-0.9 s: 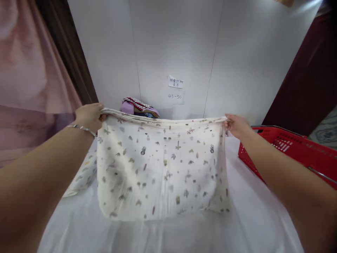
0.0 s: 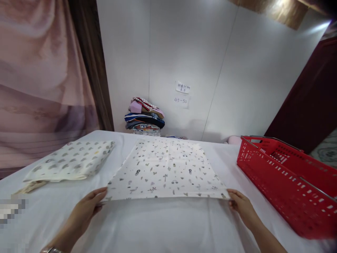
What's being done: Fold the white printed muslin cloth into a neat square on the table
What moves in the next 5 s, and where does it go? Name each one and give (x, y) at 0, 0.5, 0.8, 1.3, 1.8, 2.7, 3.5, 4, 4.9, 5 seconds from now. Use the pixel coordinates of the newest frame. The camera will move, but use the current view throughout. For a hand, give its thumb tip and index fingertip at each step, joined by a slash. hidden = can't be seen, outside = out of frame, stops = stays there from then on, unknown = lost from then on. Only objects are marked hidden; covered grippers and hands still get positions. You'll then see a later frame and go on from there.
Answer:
white printed muslin cloth: (168, 167) (166, 184) (165, 185) (165, 184) (169, 182) (167, 182) (167, 179) (166, 182) (168, 184) (167, 185)
right hand: (229, 194)/(227, 193) (240, 226)/(236, 226) (235, 231)/(233, 234) (208, 174)/(206, 177) (193, 153)/(191, 152) (197, 150)/(197, 151) (197, 148)/(197, 146) (196, 157)/(197, 154) (200, 149)/(204, 149) (200, 149)/(204, 149)

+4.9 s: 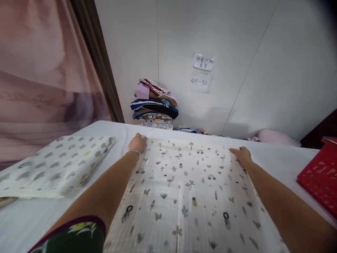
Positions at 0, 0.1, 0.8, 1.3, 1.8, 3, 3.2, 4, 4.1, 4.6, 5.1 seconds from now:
white printed muslin cloth: (183, 198) (183, 199) (184, 197) (182, 196) (182, 194) (189, 213) (195, 234) (195, 230) (195, 229) (193, 229) (194, 233)
left hand: (146, 139)/(142, 138) (146, 140)/(142, 139) (157, 147)/(154, 141) (180, 155)/(177, 147) (157, 159)/(154, 149) outside/(111, 233) outside outside outside outside outside
right hand: (230, 149)/(234, 150) (230, 150)/(235, 150) (220, 155)/(222, 150) (185, 157)/(186, 149) (218, 167)/(219, 159) outside/(257, 245) outside outside outside outside outside

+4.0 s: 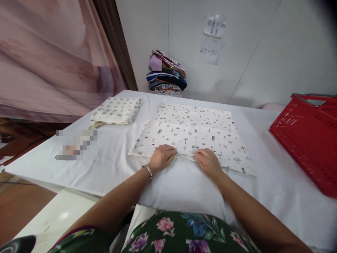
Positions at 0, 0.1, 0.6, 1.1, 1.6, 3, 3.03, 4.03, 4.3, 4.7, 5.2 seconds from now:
left hand: (175, 154)/(178, 153) (175, 155)/(178, 155) (175, 157)/(177, 156) (176, 157)/(178, 155) (177, 155)/(177, 153) (177, 154)/(178, 154) (177, 153)/(178, 153) (176, 151)/(178, 152) (179, 154)/(180, 153) (182, 152)/(185, 149) (181, 154)/(186, 153)

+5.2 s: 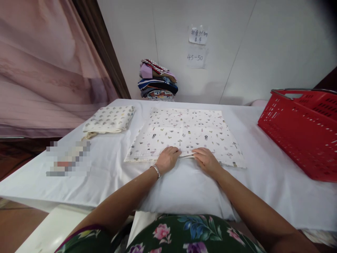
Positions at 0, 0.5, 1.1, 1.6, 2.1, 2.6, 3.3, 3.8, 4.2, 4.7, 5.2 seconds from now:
left hand: (177, 155)/(181, 154) (179, 158)/(183, 151) (176, 154)/(180, 152) (175, 155)/(179, 152) (174, 155)/(180, 154) (178, 157)/(180, 158) (178, 154)/(182, 153) (178, 155)/(180, 157) (177, 159)/(181, 158) (176, 156)/(180, 157) (181, 163)/(183, 162)
right hand: (196, 157)/(192, 158) (196, 156)/(192, 156) (194, 159)/(191, 155) (196, 156)/(192, 152) (196, 156)/(192, 151) (195, 158)/(190, 156) (195, 154)/(192, 153) (195, 157)/(193, 159) (199, 160)/(192, 160) (201, 156)/(195, 157) (202, 161)/(194, 161)

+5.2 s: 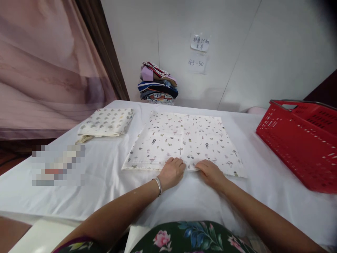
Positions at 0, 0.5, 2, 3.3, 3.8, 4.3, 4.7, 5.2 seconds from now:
white printed muslin cloth: (183, 141) (180, 140) (179, 141) (176, 145) (177, 146) (179, 142) (179, 141) (178, 139)
right hand: (203, 170)/(195, 169) (214, 168)/(208, 162) (229, 143)/(230, 145) (225, 130)/(226, 133) (224, 128)/(225, 131) (217, 133)/(218, 130) (222, 144)/(223, 139) (257, 173)/(250, 172)

